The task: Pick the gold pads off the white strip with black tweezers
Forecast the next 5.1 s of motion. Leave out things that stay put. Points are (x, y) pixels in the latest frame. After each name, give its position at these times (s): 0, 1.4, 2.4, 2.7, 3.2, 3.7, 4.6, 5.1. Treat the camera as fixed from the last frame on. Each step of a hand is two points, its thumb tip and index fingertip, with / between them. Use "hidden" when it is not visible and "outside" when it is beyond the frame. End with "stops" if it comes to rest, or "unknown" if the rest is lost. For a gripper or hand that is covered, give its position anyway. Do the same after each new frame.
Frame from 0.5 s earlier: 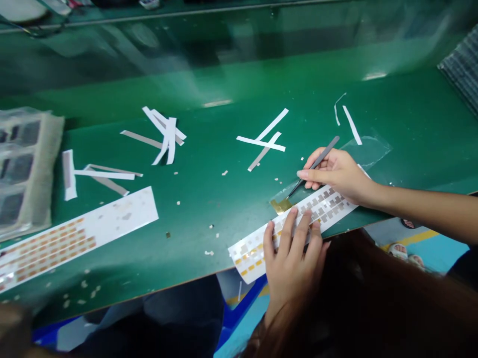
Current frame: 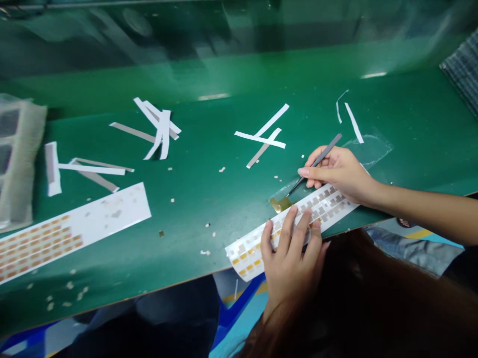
black tweezers: (315, 163) (316, 164) (360, 180) (359, 181) (361, 182) (361, 181) (339, 158) (315, 166)
left hand: (324, 239)/(318, 228) (323, 240)/(318, 228) (319, 240)/(328, 221) (321, 237)/(327, 220) (320, 237)/(327, 220) (319, 238)/(326, 221) (319, 239)/(320, 221) (319, 240)/(320, 223)
right hand: (294, 175)/(309, 166) (294, 177)/(306, 169) (341, 192)/(351, 186) (341, 195)/(350, 189) (340, 196)/(351, 190) (340, 196)/(351, 190) (317, 173)/(330, 164) (295, 180)/(308, 169)

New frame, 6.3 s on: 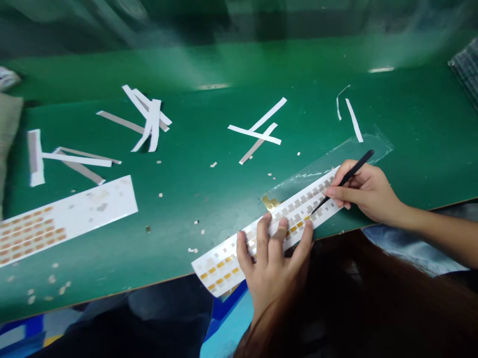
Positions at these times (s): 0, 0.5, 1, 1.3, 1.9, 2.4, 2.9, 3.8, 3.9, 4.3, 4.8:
black tweezers: (343, 182) (341, 185) (342, 183) (341, 183) (315, 165) stops
right hand: (323, 199)/(336, 188) (320, 203)/(335, 193) (320, 201)/(332, 192) (320, 203)/(333, 192) (291, 179)/(310, 169) (293, 182)/(308, 172) stops

